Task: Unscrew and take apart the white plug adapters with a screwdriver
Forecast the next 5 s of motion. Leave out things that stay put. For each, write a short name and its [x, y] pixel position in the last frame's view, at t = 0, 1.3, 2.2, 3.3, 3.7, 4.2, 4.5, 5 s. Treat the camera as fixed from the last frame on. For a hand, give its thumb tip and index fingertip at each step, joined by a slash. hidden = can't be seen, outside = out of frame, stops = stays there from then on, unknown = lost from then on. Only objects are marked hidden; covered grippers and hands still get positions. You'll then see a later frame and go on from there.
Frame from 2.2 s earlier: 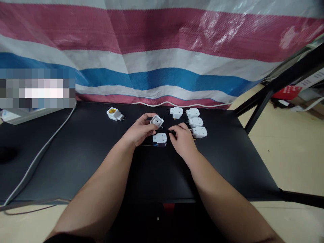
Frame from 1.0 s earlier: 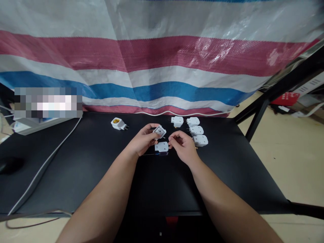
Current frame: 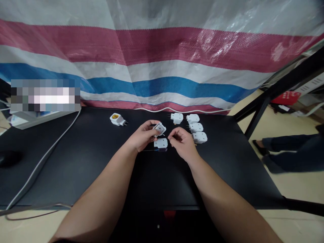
white plug adapter body: [160, 129] [160, 129] [160, 130] [163, 134] [164, 134] [161, 136] [153, 128] [155, 131]
left hand: [162, 133]/[160, 123] [163, 134]/[160, 124] [163, 134]/[160, 124] [167, 141]/[167, 129] [167, 141]/[168, 130] [167, 144]/[167, 133] [161, 134]/[159, 124] [161, 135]/[157, 128]
right hand: [168, 138]/[171, 137] [166, 137]/[169, 134] [165, 137]/[168, 133] [169, 134]/[169, 131] [168, 134]/[171, 133] [165, 136]/[169, 135] [163, 143]/[162, 142] [168, 142]/[162, 142]

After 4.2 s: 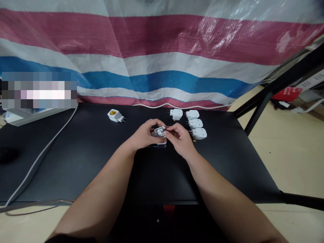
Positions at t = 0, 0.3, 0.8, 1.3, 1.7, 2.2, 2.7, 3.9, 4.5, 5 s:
white plug adapter body: [159, 132] [152, 124] [154, 127] [154, 127] [156, 128] [160, 134] [159, 134] [160, 135] [161, 134] [163, 135]
white adapter cover: [161, 141] [159, 139] [162, 138] [166, 136] [169, 132] [163, 132] stops
left hand: [166, 140]/[166, 129] [160, 130]/[157, 120] [160, 131]/[156, 124] [160, 134]/[158, 125] [161, 135]/[159, 126] [163, 142]/[163, 132] [164, 142]/[163, 132] [165, 142]/[162, 131] [164, 138]/[162, 130] [164, 131]/[159, 131]
right hand: [164, 132]/[168, 131] [162, 139]/[161, 138] [167, 138]/[161, 138] [167, 141]/[165, 137] [170, 136]/[169, 132] [166, 137]/[166, 133] [163, 138]/[164, 135] [165, 138]/[163, 134] stops

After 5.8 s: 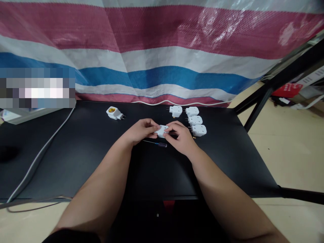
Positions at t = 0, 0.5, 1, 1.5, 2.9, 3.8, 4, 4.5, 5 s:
white plug adapter body: [162, 133] [162, 133] [165, 130] [168, 127] [139, 117] [145, 121] [144, 122] [144, 122] [159, 123]
white adapter cover: [163, 131] [163, 131] [166, 129] [168, 126] [140, 116] [145, 121] [144, 122] [144, 122] [161, 120]
small blue-handled screwdriver: [158, 144] [158, 144] [158, 144] [158, 144] [164, 147] [164, 153] [165, 150] stops
left hand: [163, 128]/[158, 128] [162, 128]/[158, 129] [165, 126]/[160, 127] [165, 123]/[164, 119] [139, 103]/[144, 108] [145, 106]/[151, 113] [146, 107]/[152, 114] [145, 109]/[152, 114] [158, 117]/[155, 115]
right hand: [165, 134]/[165, 133] [164, 134]/[166, 134] [165, 130]/[169, 127] [168, 126]/[171, 127] [170, 136]/[168, 139] [168, 154]/[167, 152] [170, 152]/[170, 151] stops

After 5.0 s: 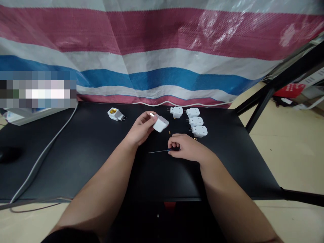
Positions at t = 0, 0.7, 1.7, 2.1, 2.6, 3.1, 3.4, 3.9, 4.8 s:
white plug adapter body: [160, 124] [179, 120] stops
white adapter cover: [161, 122] [180, 119] stops
small blue-handled screwdriver: [167, 151] [167, 151] [166, 153] [166, 154] [171, 138] [175, 126] [174, 128] stops
white plug adapter with yellow label: [115, 114] [115, 114] [115, 114] [125, 115] [138, 116] [152, 123] [152, 127] [150, 127] [150, 131]
left hand: [159, 118]/[156, 116] [173, 123]/[175, 116] [160, 122]/[165, 118] [132, 116]/[132, 113] [144, 117]/[140, 111] [148, 124]/[154, 115] [154, 126]/[155, 119] [160, 135]/[158, 125] [163, 130]/[161, 127]
right hand: [171, 152]/[172, 151] [171, 153]/[172, 151] [172, 155]/[173, 154] [171, 155]/[172, 154] [173, 141]/[175, 141] [178, 126]/[178, 131] [176, 127]/[176, 134] [174, 124]/[178, 135] [175, 129]/[177, 131]

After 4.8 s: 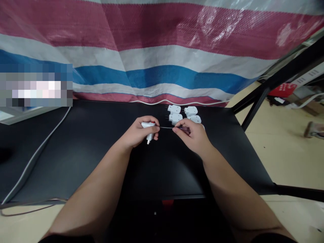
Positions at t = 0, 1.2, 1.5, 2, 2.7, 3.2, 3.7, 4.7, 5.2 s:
small blue-handled screwdriver: [174, 128] [174, 128] [173, 128] [172, 126] [171, 130] [168, 132] [168, 134] [164, 135] [164, 135]
left hand: [162, 129]/[159, 126] [161, 127]/[159, 125] [160, 127]/[159, 125] [159, 123]/[157, 120] [159, 127]/[158, 124] [159, 131]/[158, 127] stops
right hand: [174, 128]/[176, 130] [175, 129]/[175, 127] [176, 125]/[178, 132] [175, 125]/[174, 131] [174, 129]/[175, 134] [171, 133]/[171, 138] [170, 132]/[170, 138] [167, 135]/[164, 140] [167, 138]/[166, 140]

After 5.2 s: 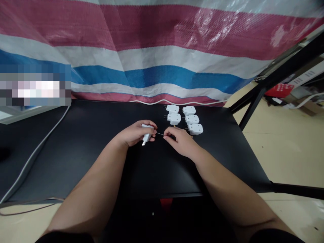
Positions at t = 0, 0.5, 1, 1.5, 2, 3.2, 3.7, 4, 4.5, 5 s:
small blue-handled screwdriver: [163, 134] [162, 134] [159, 136] [165, 131] stops
left hand: [158, 133]/[157, 128] [157, 128]/[154, 125] [152, 120]/[145, 120] [149, 113]/[150, 118] [156, 123]/[153, 121] [157, 127]/[154, 125] [156, 126]/[153, 124] [156, 127]/[153, 125] [156, 129]/[154, 127] [157, 123]/[153, 125]
right hand: [165, 137]/[164, 139] [166, 138]/[163, 138] [164, 139]/[160, 140] [166, 132]/[166, 130] [168, 127]/[171, 134] [168, 128]/[171, 137] [169, 128]/[172, 137] [168, 130]/[171, 132] [169, 130]/[169, 132] [170, 127]/[170, 133]

